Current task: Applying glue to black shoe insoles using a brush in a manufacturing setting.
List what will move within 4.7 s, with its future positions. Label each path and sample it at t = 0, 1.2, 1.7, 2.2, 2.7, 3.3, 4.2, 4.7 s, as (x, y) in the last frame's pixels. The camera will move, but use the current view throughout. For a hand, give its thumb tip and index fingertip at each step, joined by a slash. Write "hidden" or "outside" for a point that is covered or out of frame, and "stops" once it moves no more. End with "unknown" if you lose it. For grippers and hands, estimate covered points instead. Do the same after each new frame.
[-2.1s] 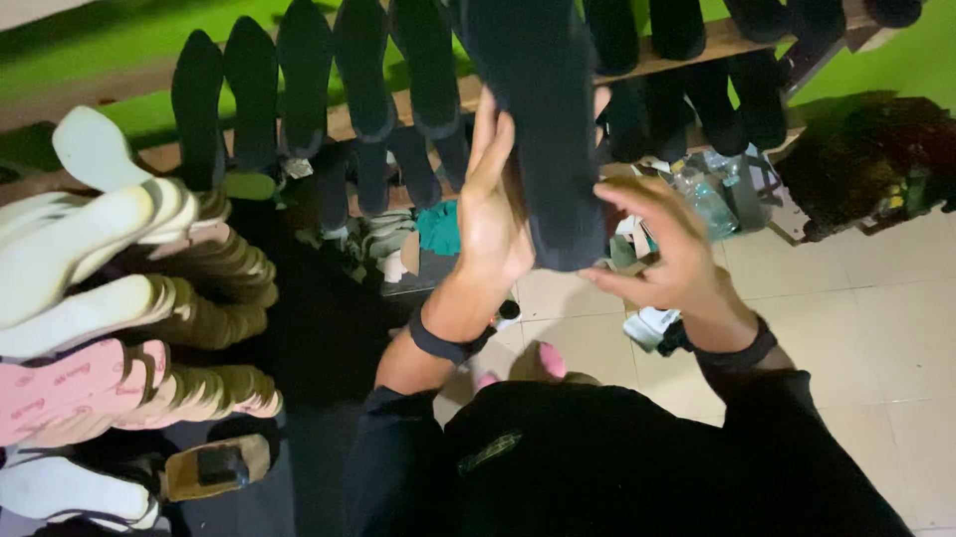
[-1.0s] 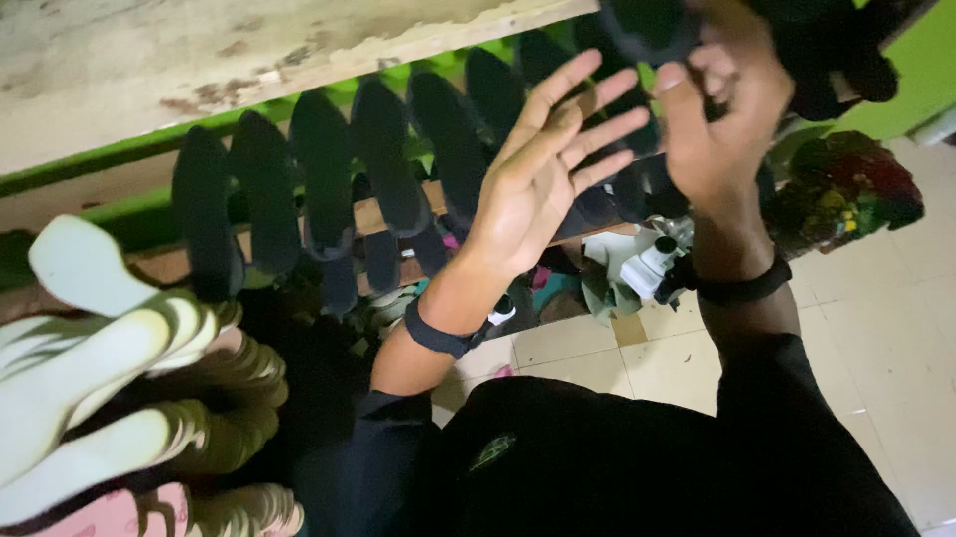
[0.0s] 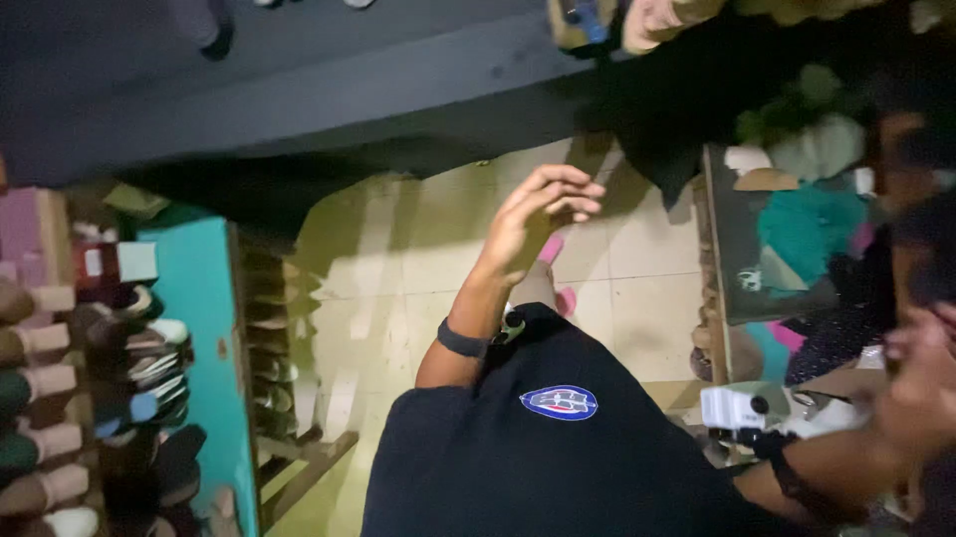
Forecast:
blue-handled glue brush: (587, 18) (587, 18) (587, 18) (587, 18) (587, 18) (587, 18) (560, 26) (580, 43)
left hand: (556, 184)/(582, 177) outside outside (6, 82)/(13, 68) outside outside outside outside

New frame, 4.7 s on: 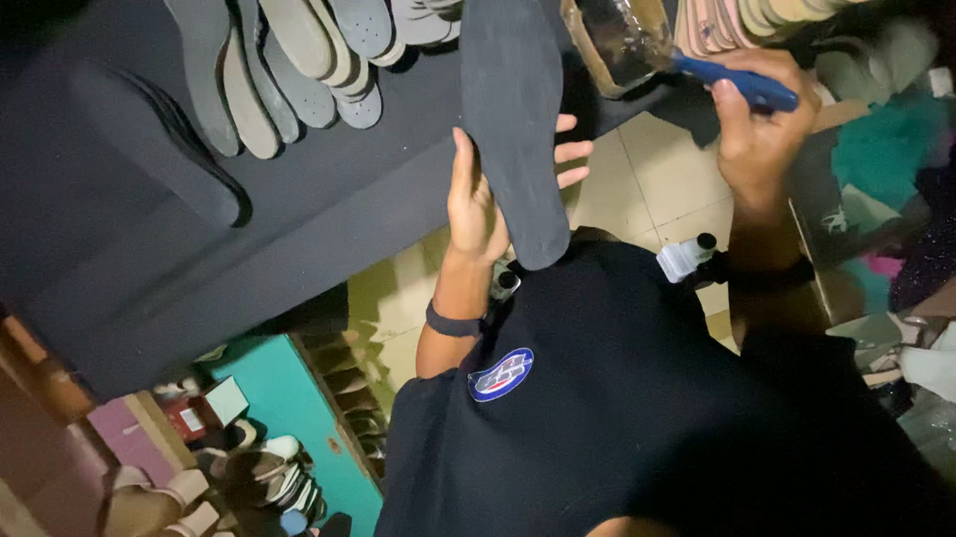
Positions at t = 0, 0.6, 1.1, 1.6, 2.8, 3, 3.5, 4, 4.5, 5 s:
dark grey-black insole: (515, 119) (522, 130) (529, 133) (531, 130) (525, 136) (535, 142) (540, 139) (530, 137) (513, 132) (540, 137)
blue-handled glue brush: (710, 73) (694, 76) (764, 82) (587, 162) (626, 189) (656, 127) (610, 150) (651, 141) (611, 220) (603, 149)
left hand: (453, 130)/(546, 101) (460, 136)/(542, 98) (471, 147)/(556, 120) (481, 151)/(547, 134) (462, 144)/(554, 124) (476, 151)/(562, 136) (481, 149)/(562, 133) (464, 145)/(552, 122) (452, 134)/(529, 92) (491, 142)/(544, 110)
right hand: (720, 81)/(730, 65) (704, 82)/(711, 63) (783, 105)/(796, 69) (573, 202)/(579, 181) (629, 205)/(624, 188) (653, 146)/(655, 126) (594, 187)/(608, 161) (642, 174)/(654, 153) (603, 239)/(605, 219) (601, 181)/(617, 161)

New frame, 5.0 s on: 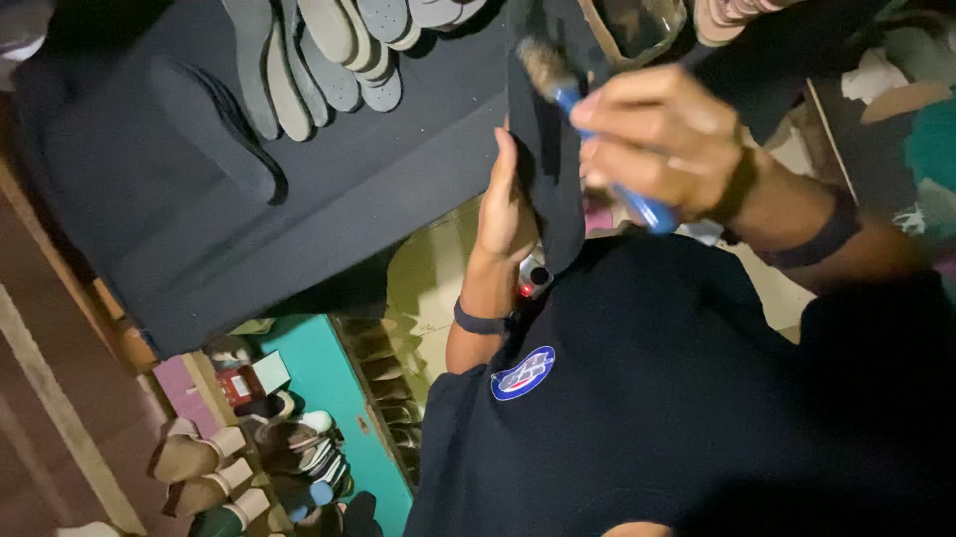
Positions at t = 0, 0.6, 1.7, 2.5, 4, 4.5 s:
dark grey-black insole: (544, 127) (536, 127) (536, 128) (549, 109) (516, 98) (521, 96)
blue-handled glue brush: (597, 134) (583, 161) (605, 125) (595, 195) (603, 222) (574, 195)
left hand: (493, 133)/(548, 99) (477, 127)/(551, 109) (478, 111)/(555, 85) (487, 119)/(564, 112) (460, 102)/(499, 60) (467, 106)/(506, 66)
right hand: (588, 165)/(600, 142) (576, 172)/(585, 153) (602, 152)/(613, 127) (585, 219)/(590, 194) (588, 238)/(590, 218) (569, 219)/(569, 196)

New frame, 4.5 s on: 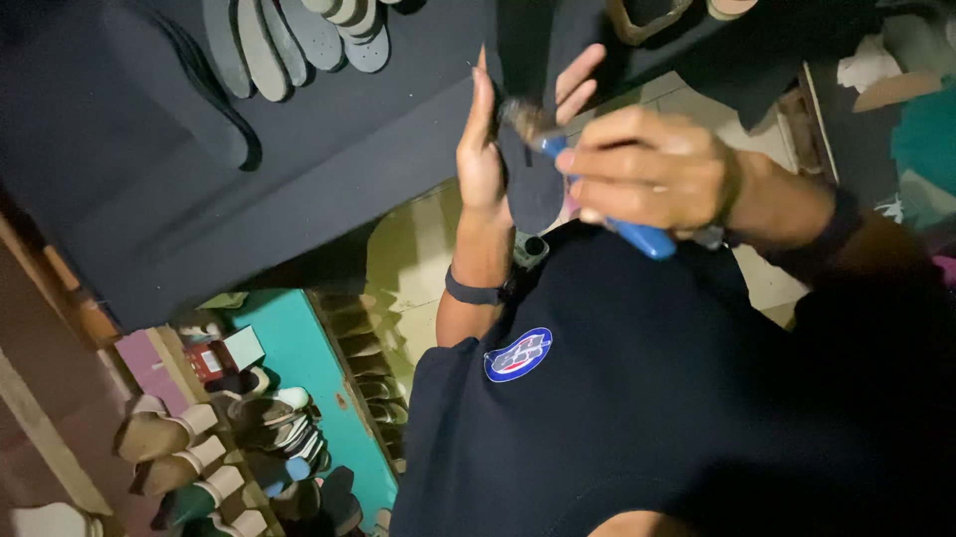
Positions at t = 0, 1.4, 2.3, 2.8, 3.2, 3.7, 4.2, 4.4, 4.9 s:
dark grey-black insole: (532, 67) (502, 67) (494, 80) (481, 76) (479, 76) (455, 80) (406, 85) (397, 94) (355, 110)
blue-handled glue brush: (587, 179) (583, 193) (627, 201) (613, 230) (581, 234) (572, 244) (549, 244) (596, 202) (512, 246)
left hand: (472, 75)/(517, 32) (450, 56)/(475, 0) (436, 69)/(448, 2) (423, 72)/(432, 4) (422, 66)/outside (389, 65)/(414, 4) (345, 58)/(378, 43) (336, 67)/(362, 56) (291, 105)/(296, 62)
right hand: (579, 204)/(582, 180) (572, 220)/(585, 198) (614, 218)/(618, 193) (607, 253)/(612, 227) (571, 255)/(574, 240) (569, 258)/(565, 237) (553, 270)/(539, 251) (576, 217)/(587, 195) (504, 253)/(495, 241)

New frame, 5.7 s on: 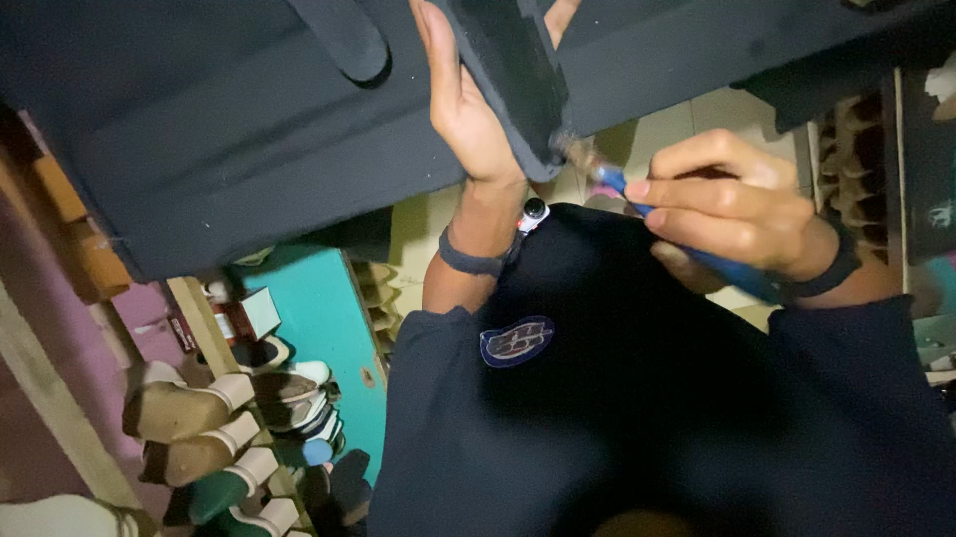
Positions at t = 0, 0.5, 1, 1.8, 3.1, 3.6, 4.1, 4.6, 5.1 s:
dark grey-black insole: (505, 42) (510, 44) (529, 48) (576, 44) (900, 38) (917, 45) (904, 43) (902, 33) (914, 39)
blue-handled glue brush: (665, 218) (721, 194) (723, 204) (762, 200) outside outside outside outside outside
left hand: (430, 24)/outside (431, 21)/outside (465, 23)/outside (517, 25)/outside (848, 46)/outside (858, 66)/(885, 12) (854, 65)/outside (851, 37)/outside (855, 30)/outside
right hand: (651, 240)/(669, 211) (706, 216)/(710, 192) (702, 219)/(709, 193) (745, 227)/(754, 193) outside outside outside outside outside

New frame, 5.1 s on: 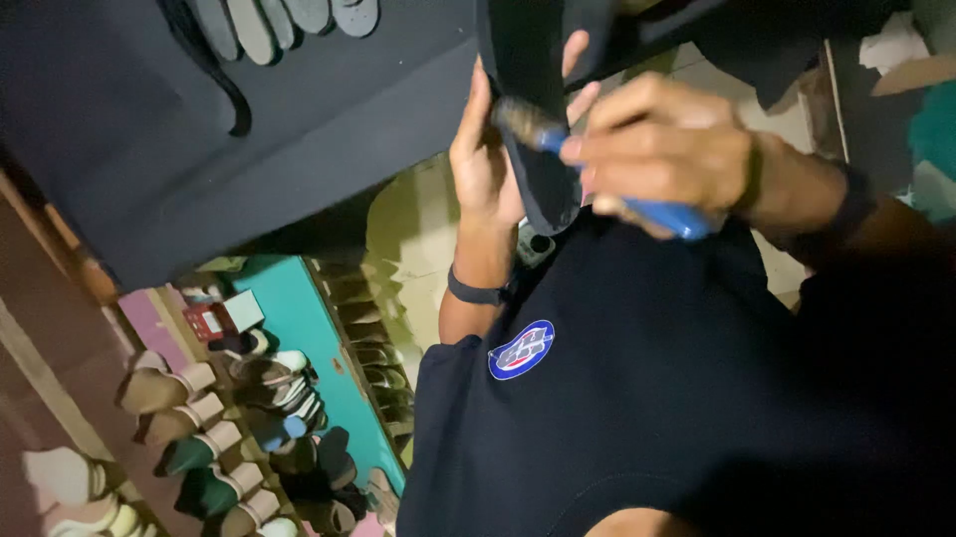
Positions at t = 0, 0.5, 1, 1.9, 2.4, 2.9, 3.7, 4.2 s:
dark grey-black insole: (527, 75) (522, 89) (483, 85) (517, 87) (529, 87) (514, 95) (451, 123) (405, 136)
blue-handled glue brush: (600, 169) (634, 103) (611, 239) (703, 82) (676, 68) (663, 92) (537, 120) (504, 55)
left hand: (475, 76)/(515, 39) (460, 81)/(492, 27) (409, 80)/(440, 16) (442, 115)/(564, 94) (460, 112)/(567, 104) (447, 114)/(551, 103) (393, 142)/(454, 90) (352, 165)/(390, 95)
right hand: (580, 198)/(587, 178) (615, 138)/(618, 100) (601, 264)/(585, 239) (685, 101)/(671, 64) (641, 104)/(642, 57) (641, 126)/(637, 99) (522, 148)/(529, 116) (505, 105)/(506, 53)

